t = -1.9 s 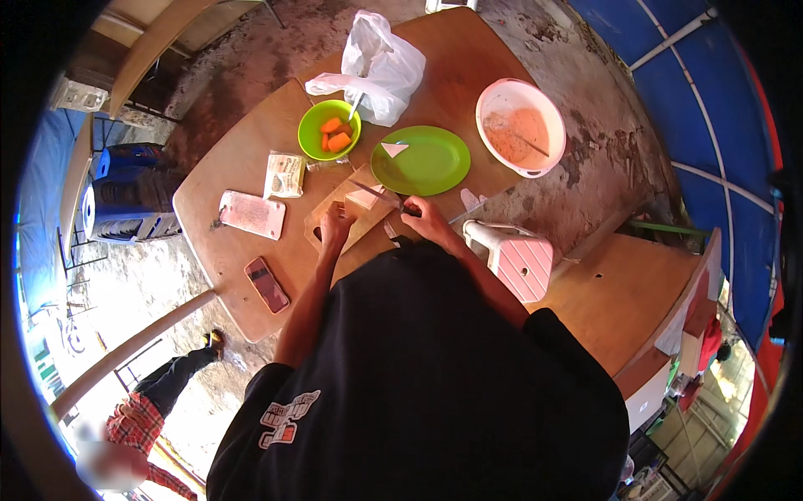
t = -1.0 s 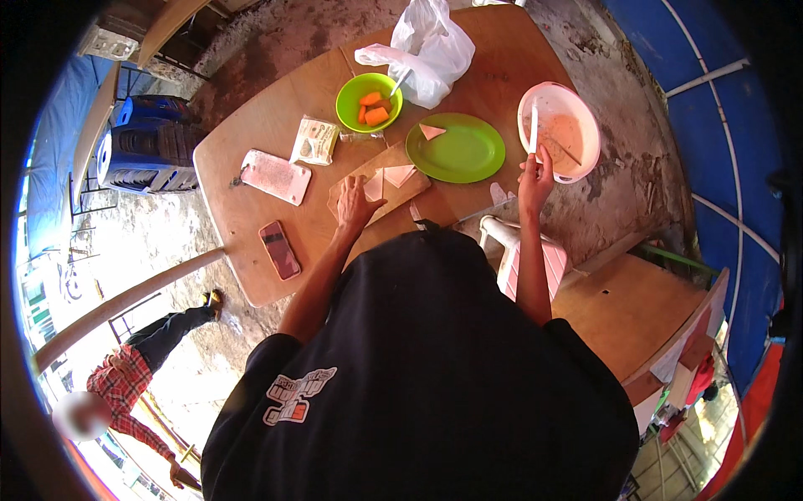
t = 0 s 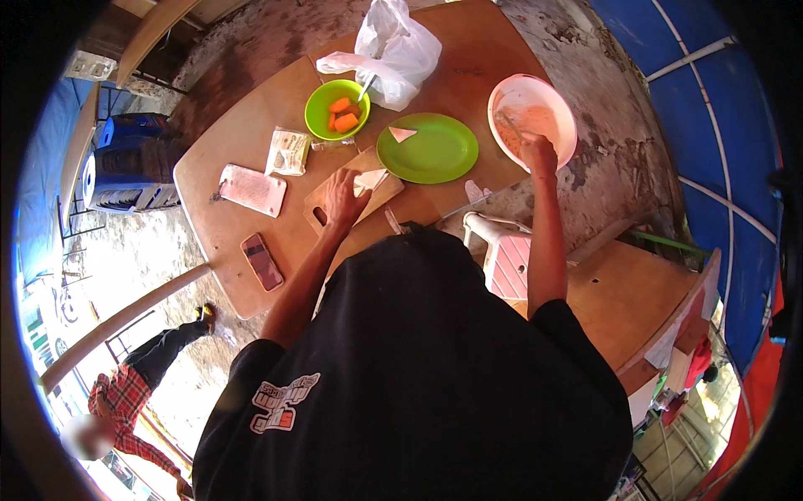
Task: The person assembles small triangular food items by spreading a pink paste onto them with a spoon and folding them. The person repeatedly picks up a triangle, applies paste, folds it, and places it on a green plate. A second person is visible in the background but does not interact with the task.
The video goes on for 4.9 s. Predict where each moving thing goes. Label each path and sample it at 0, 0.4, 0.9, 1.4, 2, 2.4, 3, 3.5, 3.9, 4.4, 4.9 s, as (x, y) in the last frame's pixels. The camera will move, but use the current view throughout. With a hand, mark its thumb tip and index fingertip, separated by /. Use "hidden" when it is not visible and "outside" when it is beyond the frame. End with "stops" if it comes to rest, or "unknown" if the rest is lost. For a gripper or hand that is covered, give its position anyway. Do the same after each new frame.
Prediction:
black-handled knife: (517, 132) (516, 140) (514, 146) (526, 140) (525, 152) (529, 153) (524, 156) (469, 152) (432, 168) (423, 183) (415, 206)
triangular pastry wrapper: (359, 190) (347, 198) (347, 198) (342, 197) (343, 204) (366, 156) (487, 123) (435, 129) (379, 162) (335, 213) (328, 218)
left hand: (368, 189)/(362, 173) (496, 164)/(486, 126) (497, 171)/(491, 126) (342, 198)/(332, 187) (341, 199)/(332, 199) (360, 158)/(364, 152) (471, 119)/(483, 112) (418, 126)/(433, 120) (364, 160)/(378, 151) (327, 211)/(333, 204) (273, 261)/(250, 266)
right hand: (525, 141)/(523, 135) (524, 147)/(527, 146) (516, 150)/(509, 148) (531, 151)/(529, 140) (528, 158)/(527, 148) (533, 162)/(532, 151) (533, 168)/(527, 155) (483, 165)/(477, 150) (456, 178)/(449, 168) (445, 197)/(438, 185) (432, 223)/(429, 209)

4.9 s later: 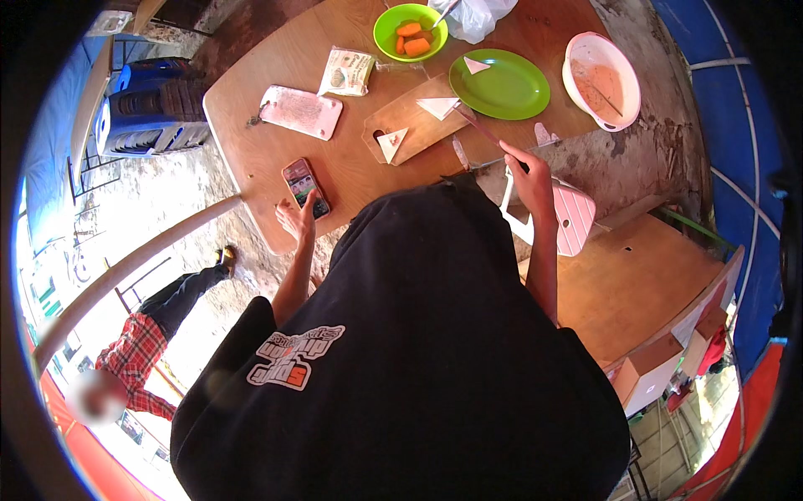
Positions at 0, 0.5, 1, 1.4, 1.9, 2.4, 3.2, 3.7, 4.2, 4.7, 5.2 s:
black-handled knife: (492, 137) (494, 143) (501, 139) (508, 135) (511, 125) (512, 125) (512, 123) (513, 119) (589, 105) (589, 96) (577, 89)
left hand: (316, 191)/(288, 197) (320, 198)/(295, 199) (309, 194)/(297, 198) (287, 200)/(299, 204) (308, 202)/(299, 210) (307, 202)/(298, 212) (314, 215)/(298, 216) (314, 182)/(283, 196) stops
right hand: (509, 156)/(505, 142) (512, 162)/(509, 147) (518, 157)/(512, 143) (524, 151)/(518, 137) (530, 142)/(522, 129) (530, 142)/(523, 129) (530, 141)/(522, 128) (531, 138)/(525, 124) (591, 125)/(591, 113) (591, 114)/(590, 104) (580, 111)/(580, 99)

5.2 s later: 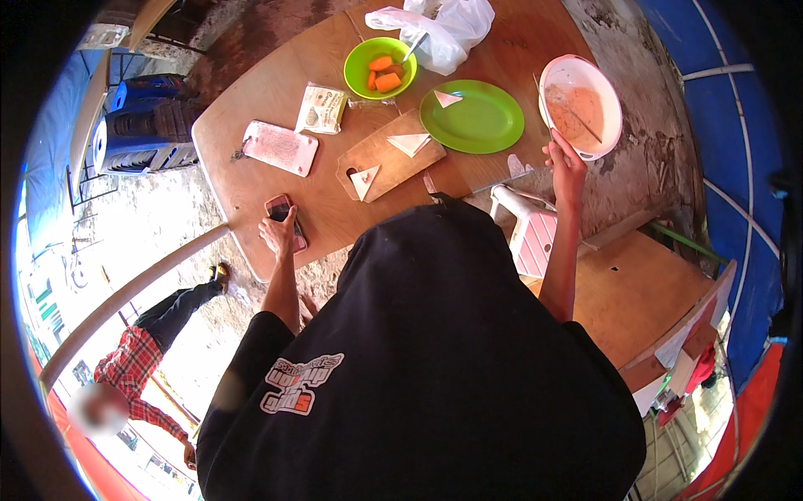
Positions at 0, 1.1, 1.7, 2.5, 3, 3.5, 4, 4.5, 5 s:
black-handled knife: (550, 119) (522, 127) (506, 133) (423, 166) (427, 173) (429, 172) (432, 170) (437, 163) (438, 157)
smartphone in pink case: (286, 223) (305, 94) (309, 86) stops
left hand: (296, 208)/(268, 221) (316, 75)/(294, 90) (326, 107)/(304, 101) (368, 189)/(355, 184) (367, 185)/(353, 182) (376, 186)/(365, 181) (371, 188)/(359, 187) (374, 183)/(366, 187) (367, 180)/(362, 182)
right hand: (552, 143)/(553, 129) (532, 152)/(532, 140) (512, 151)/(508, 140) (438, 175)/(431, 167) (441, 181)/(434, 173) (443, 182)/(437, 173) (447, 179)/(439, 169) (452, 172)/(443, 163) (452, 166)/(444, 157)

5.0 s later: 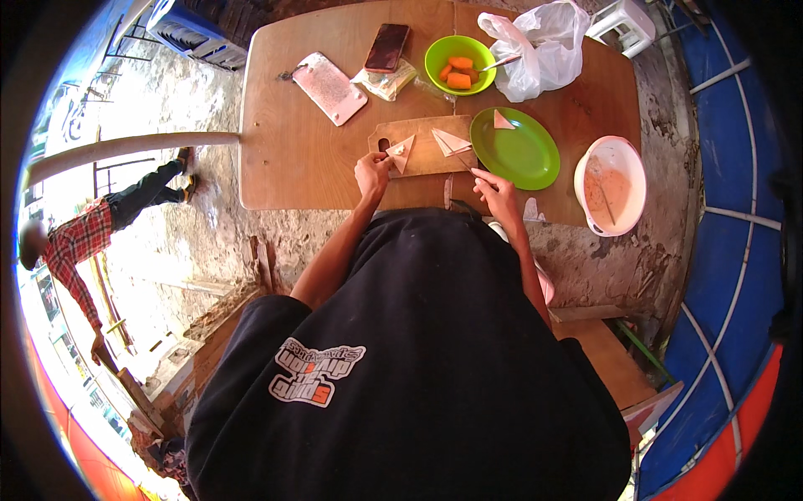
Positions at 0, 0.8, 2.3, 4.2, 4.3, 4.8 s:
black-handled knife: (469, 168) (455, 136) (471, 141) (555, 170) (559, 171) (607, 200)
triangular pastry wrapper: (400, 153) (409, 103) (427, 84) (525, 124) (528, 126) (556, 137)
left hand: (392, 158)/(386, 158) (387, 104)/(403, 93) (405, 87)/(421, 72) (492, 104)/(511, 98) (496, 106)/(515, 100) (525, 119)/(534, 112)
right hand: (479, 182)/(474, 171) (477, 159)/(469, 140) (497, 176)/(490, 151) (564, 205)/(567, 183) (568, 207)/(571, 185) (609, 219)/(608, 207)

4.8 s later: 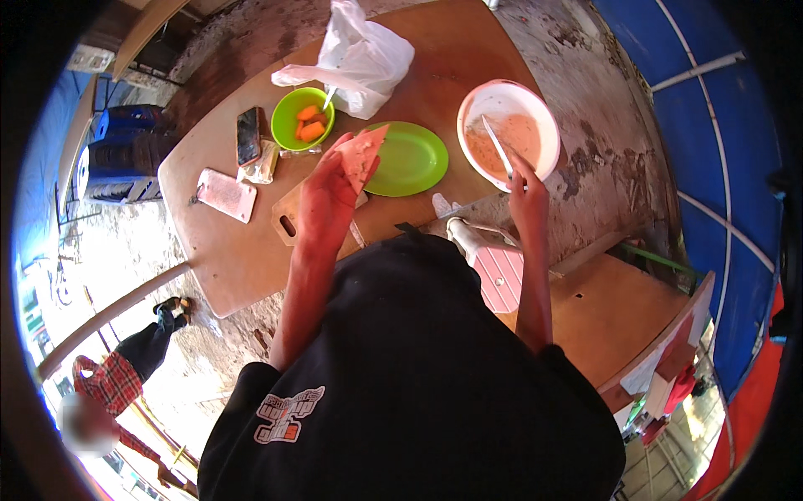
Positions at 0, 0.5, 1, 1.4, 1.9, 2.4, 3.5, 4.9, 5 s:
black-handled knife: (503, 155) (500, 154) (502, 169) (497, 158) (505, 168) (424, 174) (497, 156) (406, 180) (395, 189)
triangular pastry wrapper: (363, 153) (367, 145) (363, 145) (358, 157) (348, 164) (340, 181) (343, 175) (342, 200) (327, 211)
left hand: (335, 153)/(352, 134) (334, 152)/(350, 135) (331, 147)/(355, 131) (327, 153)/(352, 138) (323, 154)/(349, 142) (327, 159)/(359, 149) (312, 167)/(338, 152) (326, 183)/(362, 165) (319, 196)/(357, 169)
right hand: (515, 174)/(510, 162) (498, 162)/(492, 157) (513, 174)/(504, 168) (497, 166)/(493, 160) (514, 170)/(507, 162) (466, 185)/(453, 164) (499, 161)/(495, 157) (457, 180)/(442, 165) (448, 179)/(431, 164)

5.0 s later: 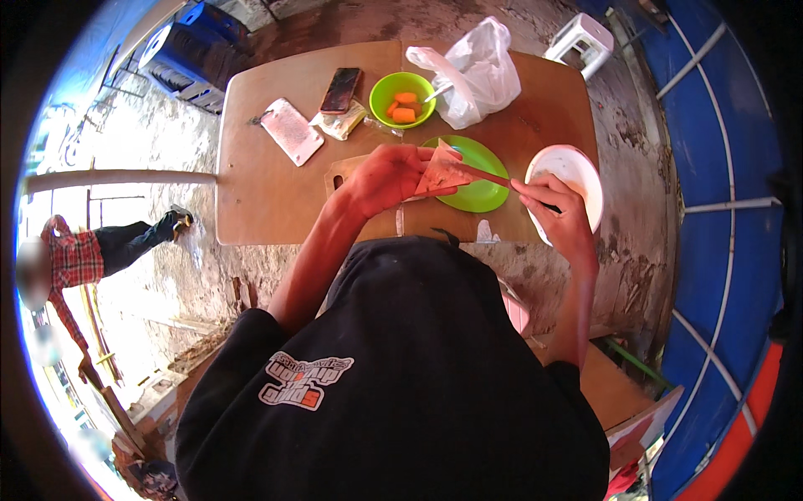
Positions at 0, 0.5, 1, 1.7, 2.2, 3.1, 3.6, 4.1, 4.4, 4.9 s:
black-handled knife: (502, 182) (487, 170) (566, 207) (557, 209) (569, 208) stops
triangular pastry wrapper: (440, 170) (402, 171) (344, 144) (310, 196) stops
left hand: (424, 159)/(459, 157) (390, 169)/(422, 156) (334, 139)/(364, 136) (303, 189)/(310, 189) (305, 194)/(313, 195) (297, 182)/(299, 185) (393, 168)/(409, 156) (377, 150)/(387, 144) (375, 156)/(384, 151) (375, 159)/(387, 167)
right hand: (527, 199)/(519, 182) (518, 188)/(508, 170) (566, 212)/(568, 211) (558, 220)/(556, 221) (495, 205)/(496, 196) (434, 232)/(443, 221) (410, 152)/(406, 143) (384, 166)/(373, 168) stops

